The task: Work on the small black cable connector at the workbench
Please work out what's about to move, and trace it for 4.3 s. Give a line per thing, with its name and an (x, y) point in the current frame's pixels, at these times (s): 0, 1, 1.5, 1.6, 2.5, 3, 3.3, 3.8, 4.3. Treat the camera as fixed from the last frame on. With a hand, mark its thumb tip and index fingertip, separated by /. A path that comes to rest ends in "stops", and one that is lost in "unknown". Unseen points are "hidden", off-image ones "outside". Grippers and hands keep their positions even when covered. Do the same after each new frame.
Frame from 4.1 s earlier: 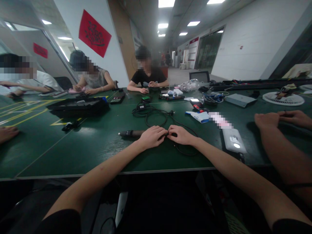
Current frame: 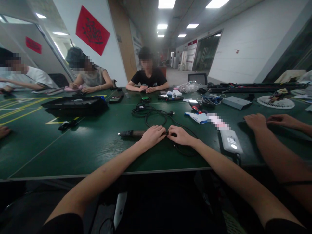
left hand: (166, 135)/(164, 133) (165, 136)/(166, 133) (165, 135)/(170, 131) (165, 135)/(169, 130) (165, 136)/(172, 127) stops

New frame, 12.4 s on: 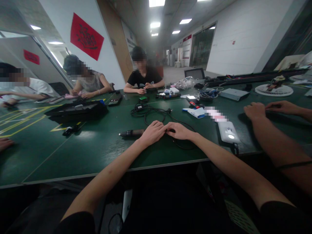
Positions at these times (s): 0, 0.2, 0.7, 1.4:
left hand: (164, 132)/(171, 123) (164, 133)/(172, 124) (164, 132)/(165, 130) (164, 132)/(164, 130)

